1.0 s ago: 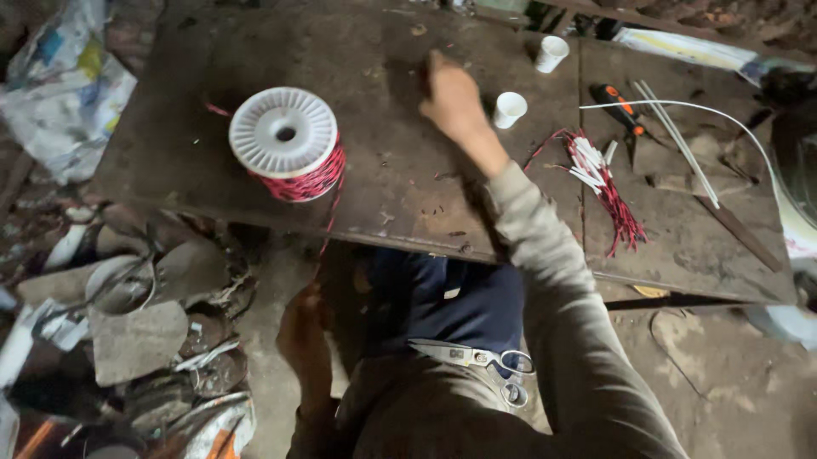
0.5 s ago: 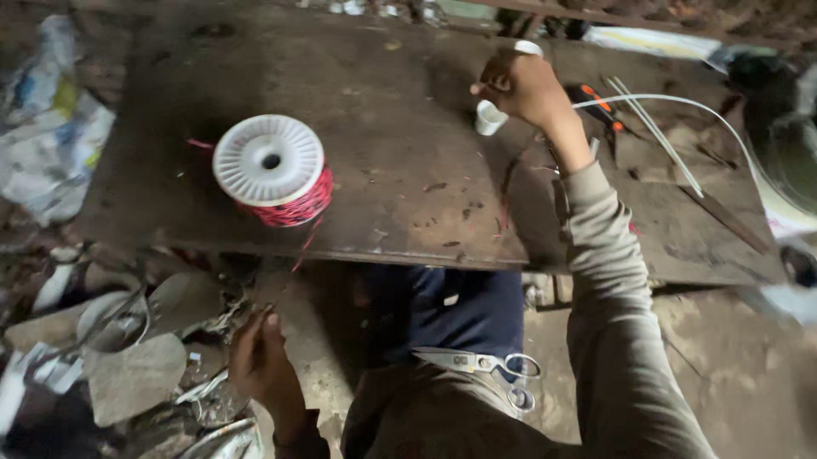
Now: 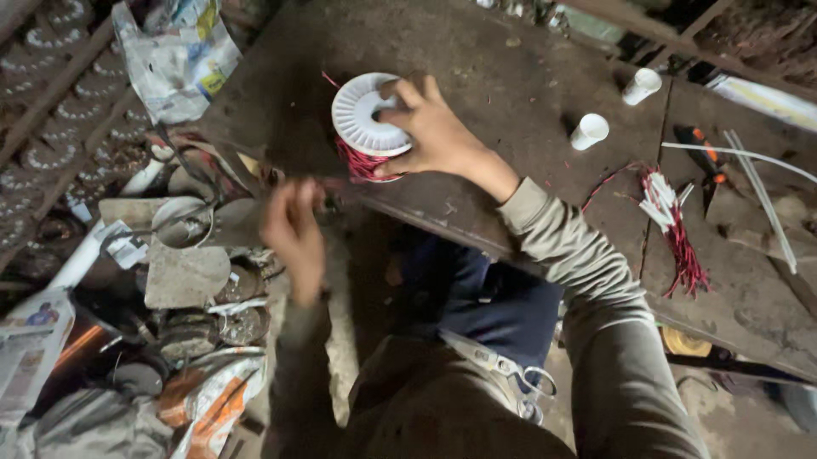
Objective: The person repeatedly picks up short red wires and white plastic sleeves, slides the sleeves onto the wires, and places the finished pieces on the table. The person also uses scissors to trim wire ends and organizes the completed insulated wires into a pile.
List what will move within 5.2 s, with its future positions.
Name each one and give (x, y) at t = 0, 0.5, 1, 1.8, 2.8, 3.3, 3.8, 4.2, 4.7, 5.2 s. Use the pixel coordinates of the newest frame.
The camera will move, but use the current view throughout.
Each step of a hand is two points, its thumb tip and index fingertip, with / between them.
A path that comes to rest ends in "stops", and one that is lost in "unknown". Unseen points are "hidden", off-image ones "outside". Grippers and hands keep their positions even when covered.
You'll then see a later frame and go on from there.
white spool of red and black wire: (374, 128) (419, 149) (409, 17) outside outside hidden hidden hidden hidden hidden
large metal scissors: (502, 366) (502, 366) (502, 366) (502, 366) (502, 366) (502, 366) (502, 366) (502, 366) (583, 433) outside
short twisted red and black wire: (597, 189) (597, 189) (597, 189) (597, 189) (597, 189) (597, 189) (597, 189) (597, 189) (641, 205) (637, 220)
left hand: (308, 185)/(309, 185) (365, 131)/(373, 121) (431, 78)/(375, 7) outside outside unknown
right hand: (386, 177)/(382, 125) (458, 115)/(437, 127) (407, 63)/(413, 9) (513, 201)/(535, 184) (511, 195)/(531, 171) (517, 199)/(538, 178) (529, 279)/(545, 270) (479, 393)/(483, 378) (552, 420)/(572, 431) outside

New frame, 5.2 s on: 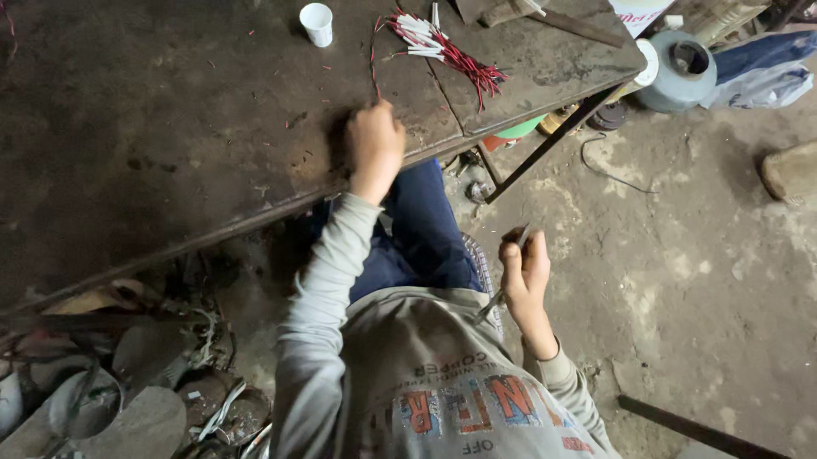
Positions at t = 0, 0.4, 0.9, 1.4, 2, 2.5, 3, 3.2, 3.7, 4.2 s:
large metal scissors: (503, 287) (471, 250) (321, 152) (306, 72) stops
short twisted red and black wire: (373, 61) (381, 35) stops
bunch of long white plastic sleeves: (534, 6) (534, 6) (534, 6) (534, 6) outside outside outside outside outside outside
left hand: (395, 117)/(388, 111) (420, 133)/(419, 112) (190, 149)/(190, 165) (197, 176)/(187, 191) (359, 43)/(339, 24) (411, 148)/(398, 134) outside outside outside outside
right hand: (506, 243)/(507, 241) (473, 184)/(469, 186) (224, 90)/(241, 78) (341, 10)/outside outside outside outside outside outside outside

